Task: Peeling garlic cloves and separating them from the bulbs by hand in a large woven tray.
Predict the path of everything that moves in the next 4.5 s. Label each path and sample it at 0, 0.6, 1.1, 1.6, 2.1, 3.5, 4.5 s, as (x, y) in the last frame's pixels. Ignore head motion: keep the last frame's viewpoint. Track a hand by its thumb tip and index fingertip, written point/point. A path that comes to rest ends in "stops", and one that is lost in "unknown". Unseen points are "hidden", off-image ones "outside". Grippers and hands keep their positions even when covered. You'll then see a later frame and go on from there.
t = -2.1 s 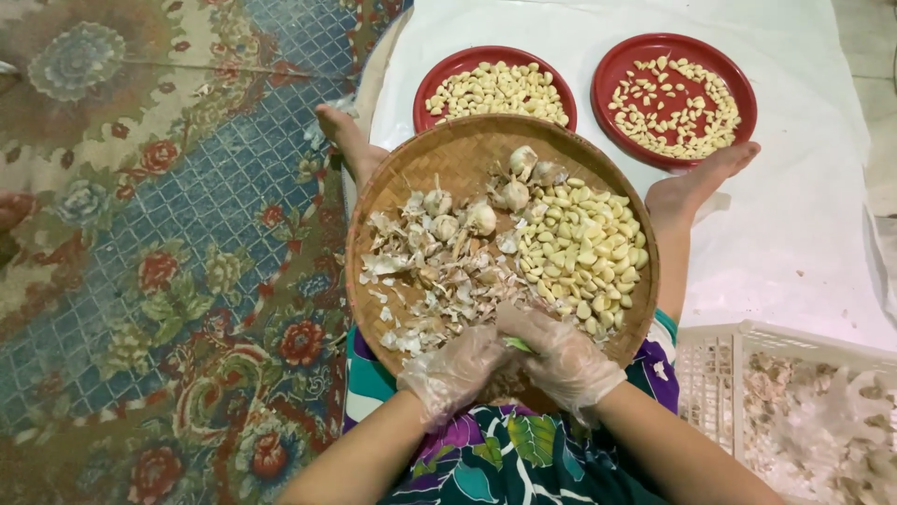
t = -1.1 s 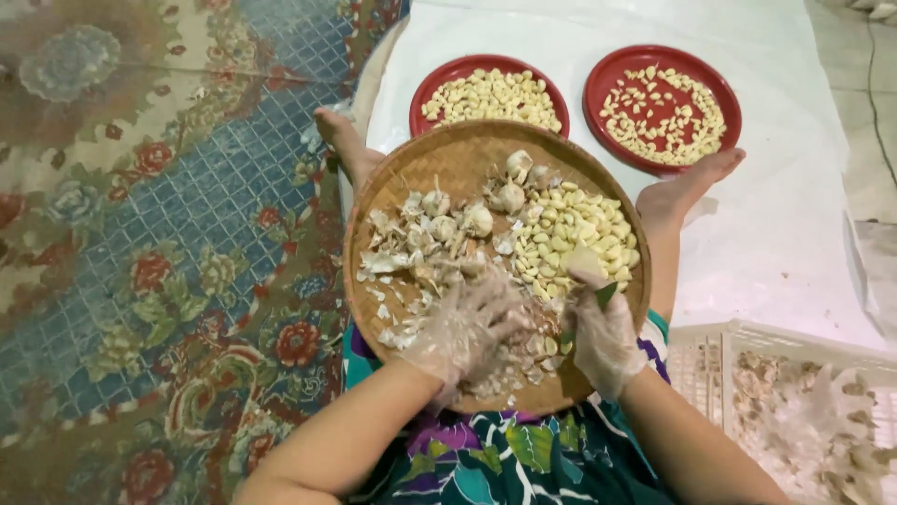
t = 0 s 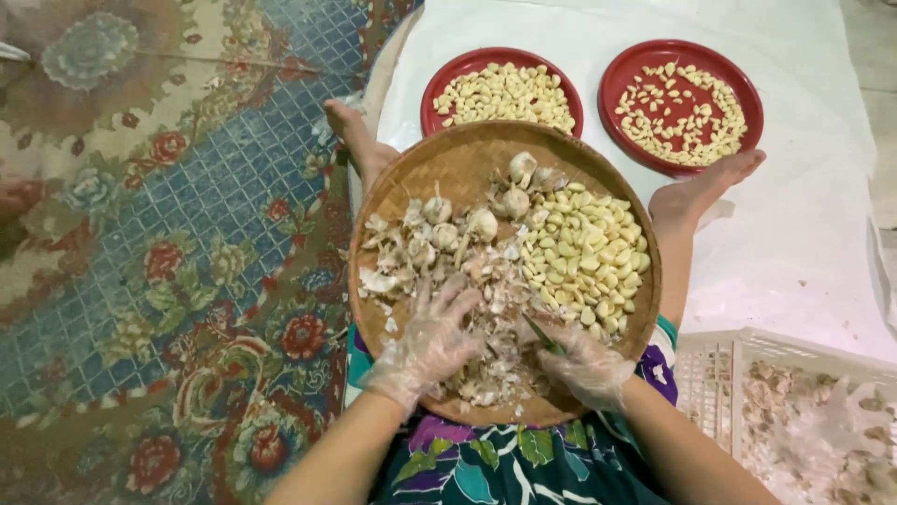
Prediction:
left hand: (481, 334)/(477, 313) (422, 274)/(412, 253) (487, 326)/(491, 275) (470, 327)/(467, 287) (462, 326)/(437, 327) (414, 286)/(416, 286) (409, 303)/(426, 291)
right hand: (540, 355)/(519, 345) (537, 355)/(516, 325) (535, 350)/(513, 324) (535, 349)/(512, 329) (534, 347)/(514, 335) (532, 355)/(513, 335) (527, 349)/(511, 317)

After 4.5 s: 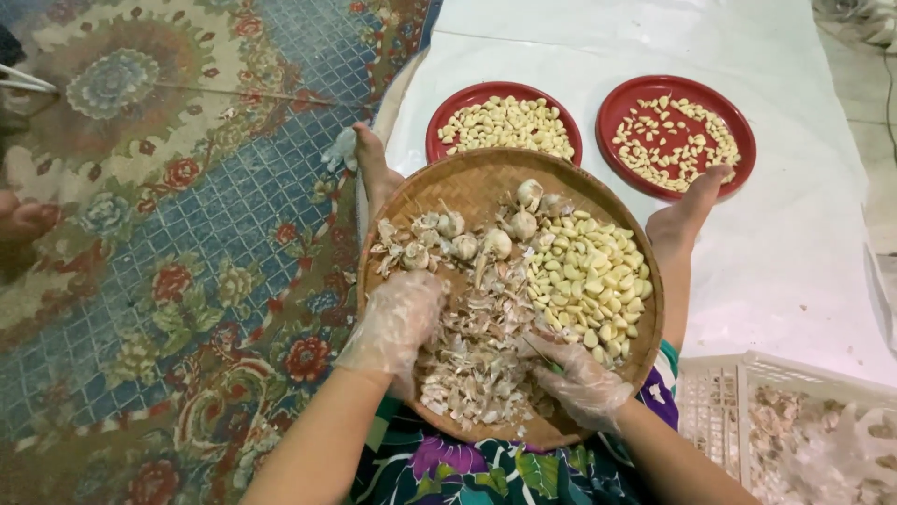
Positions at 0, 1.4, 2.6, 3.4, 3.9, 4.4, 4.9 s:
small green knife: (552, 351) (518, 319) (524, 334) (513, 335) (555, 329) (513, 338) (516, 344)
pile of loose garlic skins: (476, 351) (499, 386) stops
garlic clove: hidden (499, 305) (506, 327) (501, 331) (477, 320) (501, 329) (500, 327)
left hand: (418, 325)/(435, 313) (506, 314)/(524, 287) (514, 314)/(521, 314) (512, 352)/(527, 314) (484, 316)/(482, 304) (506, 340)/(520, 308) (507, 339)/(510, 309)
right hand: (534, 371)/(518, 339) (527, 337)/(517, 287) (540, 339)/(522, 324) (525, 346)/(509, 331) (557, 351)/(541, 303) (537, 361)/(514, 320) (528, 361)/(511, 321)

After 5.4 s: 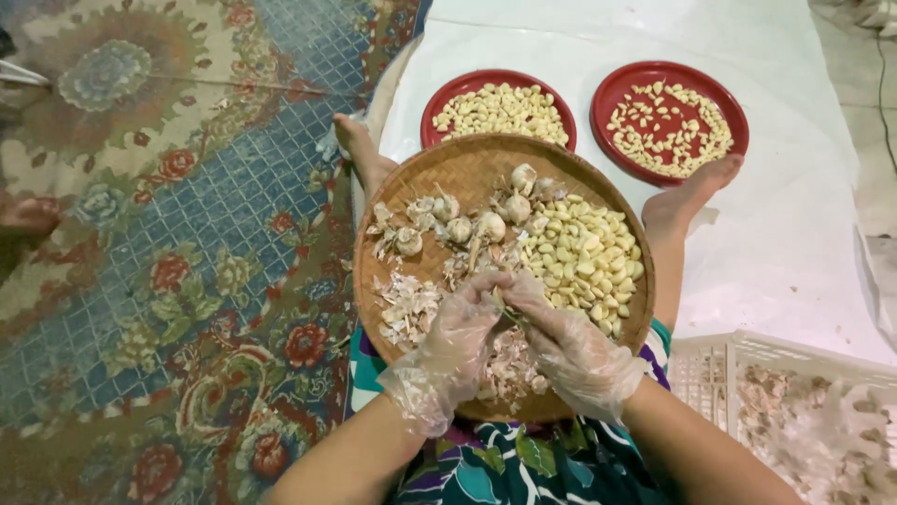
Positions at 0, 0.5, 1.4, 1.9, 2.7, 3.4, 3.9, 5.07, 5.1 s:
small green knife: (510, 313) (517, 309) (535, 293) (535, 290) (542, 314) (568, 316) (584, 317) (577, 326) (571, 324)
pile of loose garlic skins: (505, 359) (505, 359) (505, 359) (505, 359) (505, 359) (481, 321) (484, 329) (479, 319) (478, 318)
garlic clove: (495, 296) (501, 296) (505, 278) (494, 288) (500, 304) hidden hidden hidden hidden
left hand: (505, 320)/(507, 282) (515, 308)/(516, 271) (503, 286)/(501, 264) (506, 284)/(509, 272) (497, 296)/(511, 292) (488, 347)/(485, 296) (455, 314)/(465, 280) (467, 318)/(455, 260) (477, 337)/(464, 276)
right hand: (525, 327)/(503, 301) (542, 320)/(510, 294) (534, 306)/(518, 275) (542, 312)/(527, 276) (519, 325)/(509, 310) (606, 268)/(610, 250) (569, 302)/(547, 292) (557, 329)/(538, 340) (549, 328)/(531, 337)

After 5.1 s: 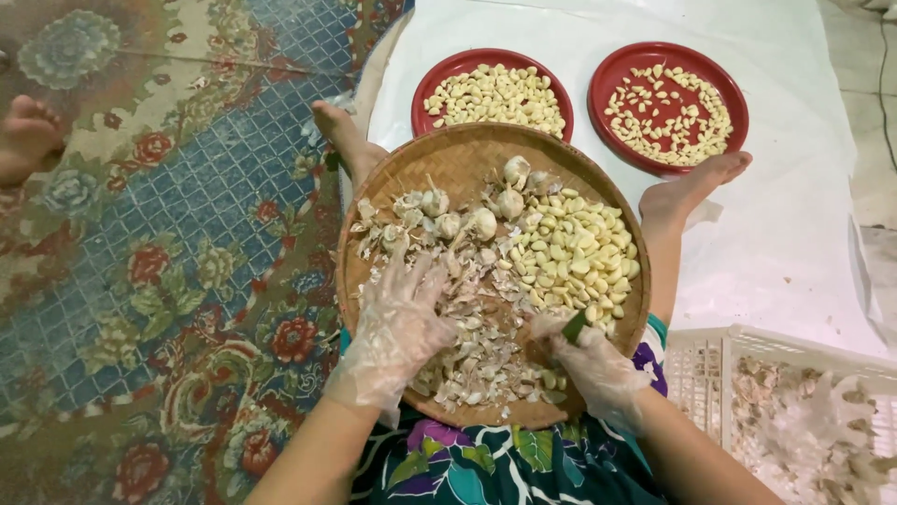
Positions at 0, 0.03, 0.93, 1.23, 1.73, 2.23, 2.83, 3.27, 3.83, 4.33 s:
small green knife: (572, 330) (565, 326) hidden hidden (534, 307) (538, 302) (546, 298) (544, 299) (523, 306) (548, 312)
pile of loose garlic skins: (469, 330) (469, 329) (462, 317) (452, 320) (445, 288) (451, 289) (432, 285) stops
garlic clove: hidden hidden hidden hidden hidden hidden hidden (482, 304) (493, 315) (521, 357)
left hand: (457, 324)/(444, 261) (467, 344)/(454, 278) (444, 313)/(451, 280) (403, 273)/(414, 253) (479, 347)/(466, 304) (459, 291)/(449, 277) (478, 314)/(483, 317) (480, 306)/(487, 301) (492, 309)/(488, 301) (533, 360)/(536, 309)
right hand: (551, 333)/(531, 344) (543, 331)/(524, 340) (521, 387)/(524, 397) (518, 376)/(497, 359) (514, 332)/(505, 310) (540, 299)/(521, 315) (531, 304)/(521, 306) (523, 310)/(519, 304) (499, 332)/(498, 308) (526, 327)/(519, 320)

